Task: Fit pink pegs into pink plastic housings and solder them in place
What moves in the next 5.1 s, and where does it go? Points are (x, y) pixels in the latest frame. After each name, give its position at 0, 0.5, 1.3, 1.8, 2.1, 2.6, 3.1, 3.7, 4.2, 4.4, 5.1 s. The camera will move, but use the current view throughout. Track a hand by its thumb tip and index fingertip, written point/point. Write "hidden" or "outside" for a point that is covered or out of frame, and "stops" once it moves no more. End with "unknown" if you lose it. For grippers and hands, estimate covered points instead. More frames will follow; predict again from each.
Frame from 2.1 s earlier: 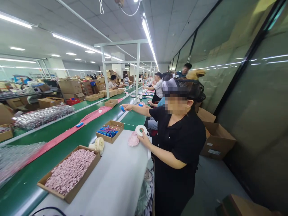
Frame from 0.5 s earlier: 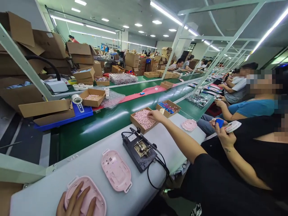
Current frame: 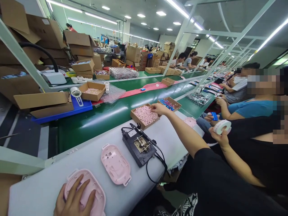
pink plastic housing: (85, 195) (85, 195) (94, 206) (96, 207) (97, 211) (102, 212) (101, 214) (84, 213) (74, 201) stops
pink plastic housing: (116, 164) (116, 164) (116, 164) (116, 164) (116, 164) (116, 164) (116, 164) (116, 164) (116, 164) (116, 164) (121, 175)
left hand: (82, 200)/(93, 192) (84, 199)/(93, 193) (80, 200)/(75, 186) (82, 198)/(80, 182) (89, 197)/(83, 182) (91, 199)/(80, 182) (93, 197)/(86, 182) (72, 200)/(67, 183) (69, 176)/(59, 170) (101, 161)/(94, 153) (113, 169)/(110, 158)
right hand: (148, 113)/(149, 111) (148, 110)/(149, 110) (82, 189)/(75, 193) (87, 187)/(81, 177) (88, 189)/(78, 184) (92, 191)/(76, 190) (94, 194)/(79, 194) (115, 147)/(110, 146) (142, 116)/(144, 115) (141, 115)/(141, 115) (131, 152)/(130, 152)

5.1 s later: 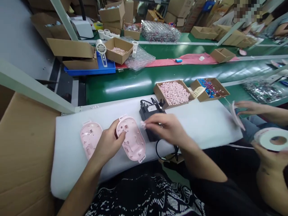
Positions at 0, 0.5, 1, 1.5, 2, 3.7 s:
pink plastic housing: (131, 139) (128, 147) (130, 149) (126, 155) (125, 149) (124, 144)
small pink peg: (143, 124) (122, 137) (124, 138) (123, 140) (130, 140) (119, 130)
left hand: (125, 131)/(123, 121) (125, 141)/(127, 132) (128, 143)/(127, 131) (122, 139)/(123, 131) (120, 138)/(122, 130) (118, 143)/(123, 143)
right hand: (147, 123)/(145, 123) (125, 139)/(123, 139) (126, 140)/(123, 138) (128, 140)/(126, 143) (130, 138)/(129, 138) (123, 128)/(119, 130)

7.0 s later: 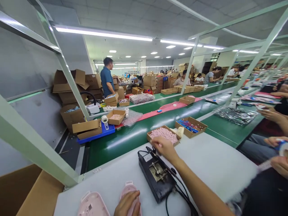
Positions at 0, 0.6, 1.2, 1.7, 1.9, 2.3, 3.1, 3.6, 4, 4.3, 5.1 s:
soldering iron: (163, 164) (163, 164) (165, 162) (145, 196) (153, 190) (154, 198) (152, 195) (153, 203) (152, 202) (153, 203) (153, 198)
right hand: (154, 144)/(150, 144) (160, 165)/(163, 160) (162, 161)/(161, 161) (139, 198)/(139, 187) (144, 201)/(146, 196) (145, 198)/(147, 196) (143, 195)/(147, 196) (145, 204)/(145, 203) (145, 204)/(145, 203) (146, 205)/(146, 203) (146, 196)/(146, 195)

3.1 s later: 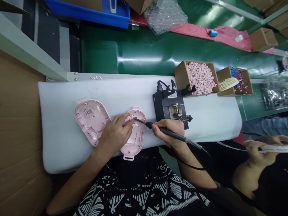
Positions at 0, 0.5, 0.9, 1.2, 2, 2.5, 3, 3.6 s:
soldering iron: (166, 131) (164, 137) (164, 136) (164, 136) (171, 136) (116, 128) stops
left hand: (132, 126)/(134, 120) (132, 126)/(134, 120) (131, 126)/(133, 121) (131, 126)/(133, 121) (125, 131)/(128, 125) (91, 129)/(91, 118) stops
right hand: (152, 125)/(156, 127) (151, 132)/(154, 133) (151, 132)/(154, 133) (151, 132)/(154, 133) (159, 130)/(161, 130) (102, 123)/(105, 126) stops

